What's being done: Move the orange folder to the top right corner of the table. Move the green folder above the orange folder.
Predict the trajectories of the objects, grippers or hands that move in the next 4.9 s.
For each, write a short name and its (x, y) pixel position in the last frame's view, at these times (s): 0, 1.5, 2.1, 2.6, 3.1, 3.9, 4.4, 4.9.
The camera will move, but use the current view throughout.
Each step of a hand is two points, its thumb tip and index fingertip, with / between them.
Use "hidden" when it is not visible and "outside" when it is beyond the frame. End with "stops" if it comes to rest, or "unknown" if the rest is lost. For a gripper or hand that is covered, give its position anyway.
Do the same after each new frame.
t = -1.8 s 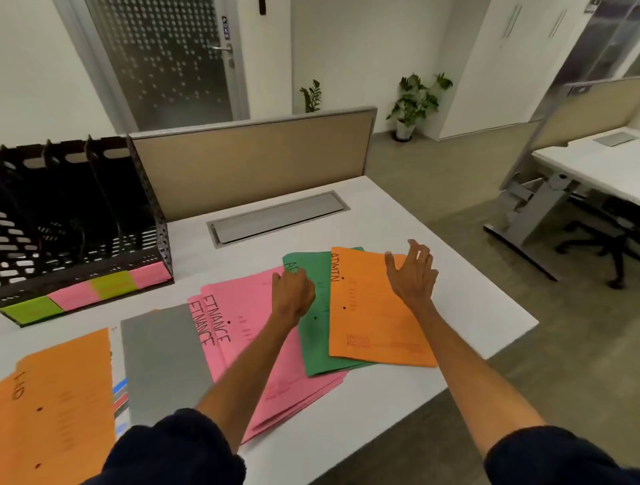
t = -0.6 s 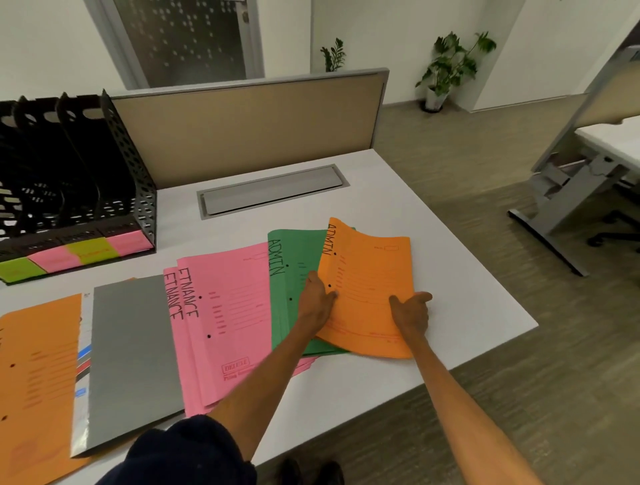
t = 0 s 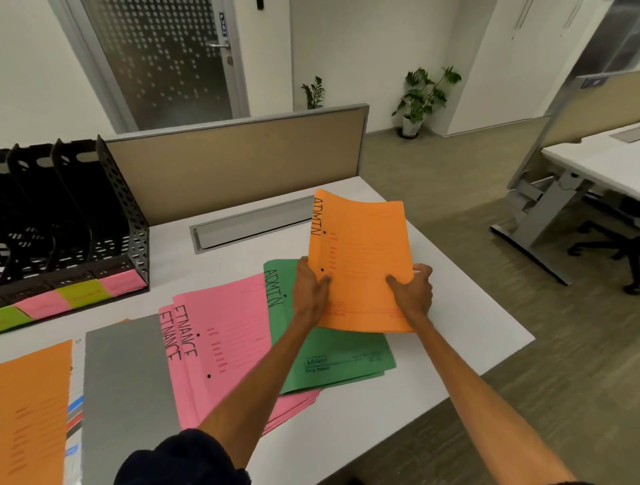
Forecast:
orange ADMIN folder: (362, 262) (358, 199) (364, 194) (369, 202) stops
green ADMIN folder: (325, 338) (325, 338) (325, 338) (325, 338) (322, 312) (324, 309) (322, 259) (325, 229)
left hand: (331, 272)/(311, 260) (342, 216)/(327, 215) (348, 218)/(329, 220) (314, 266)/(307, 261) (298, 325)/(275, 321) (307, 329)/(294, 335) (312, 288)/(292, 290) (303, 248)/(299, 253)
right hand: (388, 276)/(412, 270) (372, 207)/(383, 200) (369, 209)/(377, 205) (364, 236)/(373, 235) (364, 307)/(380, 297) (363, 325)/(370, 321) (365, 278)/(377, 272) (367, 236)/(378, 220)

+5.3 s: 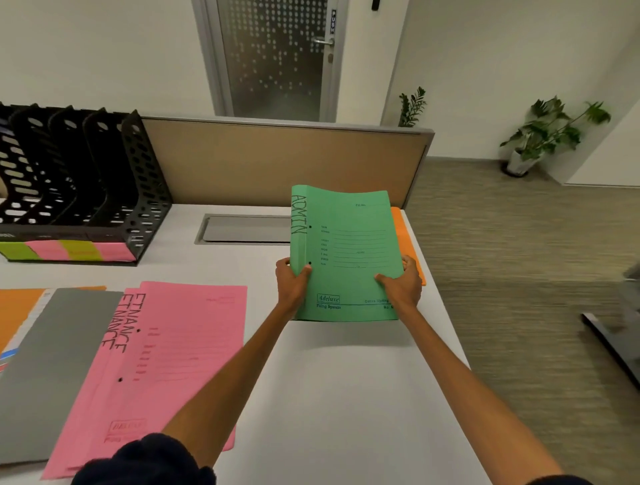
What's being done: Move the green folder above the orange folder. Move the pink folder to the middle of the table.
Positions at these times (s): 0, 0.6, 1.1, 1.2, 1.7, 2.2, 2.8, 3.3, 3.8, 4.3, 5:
green ADMIN folder: (346, 254) (377, 240) (373, 246) (373, 245) (374, 239) stops
pink FINANCE folder: (172, 365) (172, 365) (172, 365) (172, 365) (172, 365) (172, 365) (172, 365) (190, 356) (189, 358) (183, 335) (205, 267)
left hand: (310, 267)/(294, 263) (346, 244)/(342, 244) (351, 253)/(334, 244) (350, 253)/(335, 244) (354, 247)/(333, 237) (290, 263)/(274, 252) (133, 330)/(113, 316) (102, 390)/(89, 374) (124, 399)/(102, 387) (106, 369)/(85, 344) (145, 294)/(124, 276)
right hand: (376, 275)/(400, 256) (407, 250)/(424, 236) (399, 254)/(414, 243) (399, 254)/(411, 244) (394, 250)/(401, 241) (332, 253)/(337, 246) (215, 301)/(226, 288) (204, 358)/(223, 342) (204, 370)/(234, 352) (198, 352)/(216, 340) (231, 305)/(247, 290)

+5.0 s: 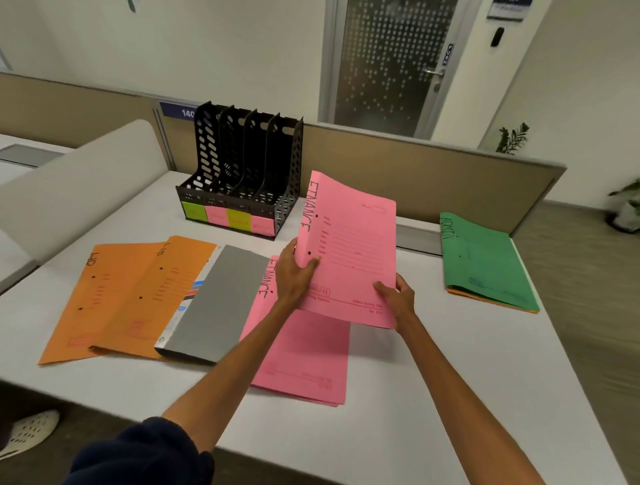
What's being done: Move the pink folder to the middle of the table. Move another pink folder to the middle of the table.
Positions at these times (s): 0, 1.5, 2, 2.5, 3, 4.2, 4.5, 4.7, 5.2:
pink FINANCE folder: (349, 250) (396, 242) (397, 238) (396, 244) stops
pink FINANCE folder: (305, 345) (305, 345) (305, 345) (305, 345) (302, 327) (307, 300) (305, 286) (304, 286) (328, 285)
left hand: (319, 258)/(302, 241) (369, 255)/(359, 248) (361, 257)/(354, 243) (321, 275)/(327, 255) (260, 314)/(259, 294) (271, 313)/(261, 306) (266, 299)/(252, 291) (265, 299)/(251, 291) (296, 293)/(285, 287)
right hand: (374, 284)/(383, 275) (418, 258)/(432, 248) (411, 261)/(425, 250) (400, 271)/(410, 254) (342, 318)/(352, 299) (333, 342)/(350, 337) (331, 324)/(352, 318) (334, 322)/(354, 316) (361, 313)/(378, 309)

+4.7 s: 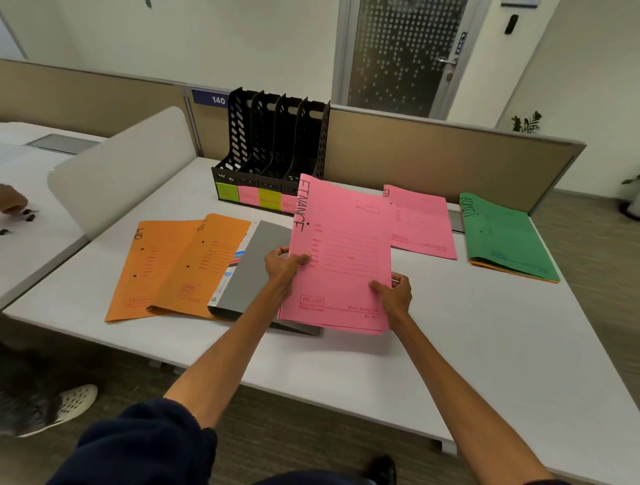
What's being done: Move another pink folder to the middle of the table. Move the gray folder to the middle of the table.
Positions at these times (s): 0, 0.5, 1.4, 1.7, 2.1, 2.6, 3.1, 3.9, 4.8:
pink FINANCE folder: (340, 254) (362, 254) (433, 235) (425, 228) (417, 223) stops
gray folder: (252, 270) (252, 270) (252, 270) (252, 270) (252, 270) (252, 270) (252, 270) (252, 270) (277, 275)
left hand: (310, 260)/(296, 254) (339, 255)/(326, 252) (410, 250)/(404, 242) (401, 239)/(393, 235) (389, 227)/(385, 223) (387, 227)/(385, 223) (384, 219)/(381, 222) (276, 263)/(252, 254) (238, 292)/(215, 284)
right hand: (372, 283)/(389, 279) (397, 275)/(410, 273) (473, 246)/(476, 248) (465, 238)/(464, 236) (447, 233)/(452, 233) (438, 238)/(450, 231) (437, 232)/(436, 231) (336, 251)/(338, 247) (307, 296)/(326, 285)

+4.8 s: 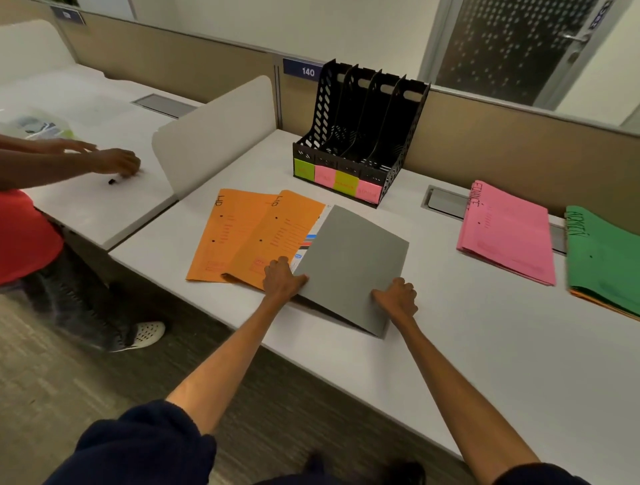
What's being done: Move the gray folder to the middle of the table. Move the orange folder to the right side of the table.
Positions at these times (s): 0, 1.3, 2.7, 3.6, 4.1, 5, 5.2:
orange HR folder: (272, 238) (277, 244) (279, 202) (363, 185) (464, 240) (639, 393) outside
left hand: (308, 277)/(287, 264) (251, 271)/(236, 275) (218, 217)/(217, 228) (325, 229)/(312, 210) (421, 260)/(406, 254) (602, 397)/(560, 399) (605, 397)/(566, 401)
right hand: (375, 294)/(396, 285) (265, 273)/(273, 264) (302, 218)/(333, 221) (375, 224)/(380, 228) (484, 274)/(510, 284) outside outside

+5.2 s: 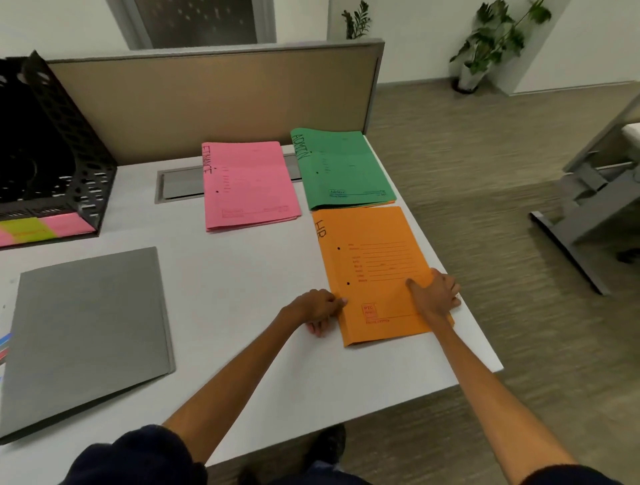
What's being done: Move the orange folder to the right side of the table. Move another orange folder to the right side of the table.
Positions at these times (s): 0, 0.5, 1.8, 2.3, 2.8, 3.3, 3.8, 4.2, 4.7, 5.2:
orange HR folder: (378, 273) (389, 265) stops
orange HR folder: outside outside outside outside outside outside outside outside (102, 235) (260, 241)
left hand: (347, 298)/(333, 316) (322, 282)/(311, 287) outside outside outside outside outside outside outside (183, 258)/(184, 255)
right hand: (408, 281)/(430, 274) (375, 273)/(386, 262) outside outside outside outside outside outside (122, 253)/(155, 234) (292, 253)/(315, 241)

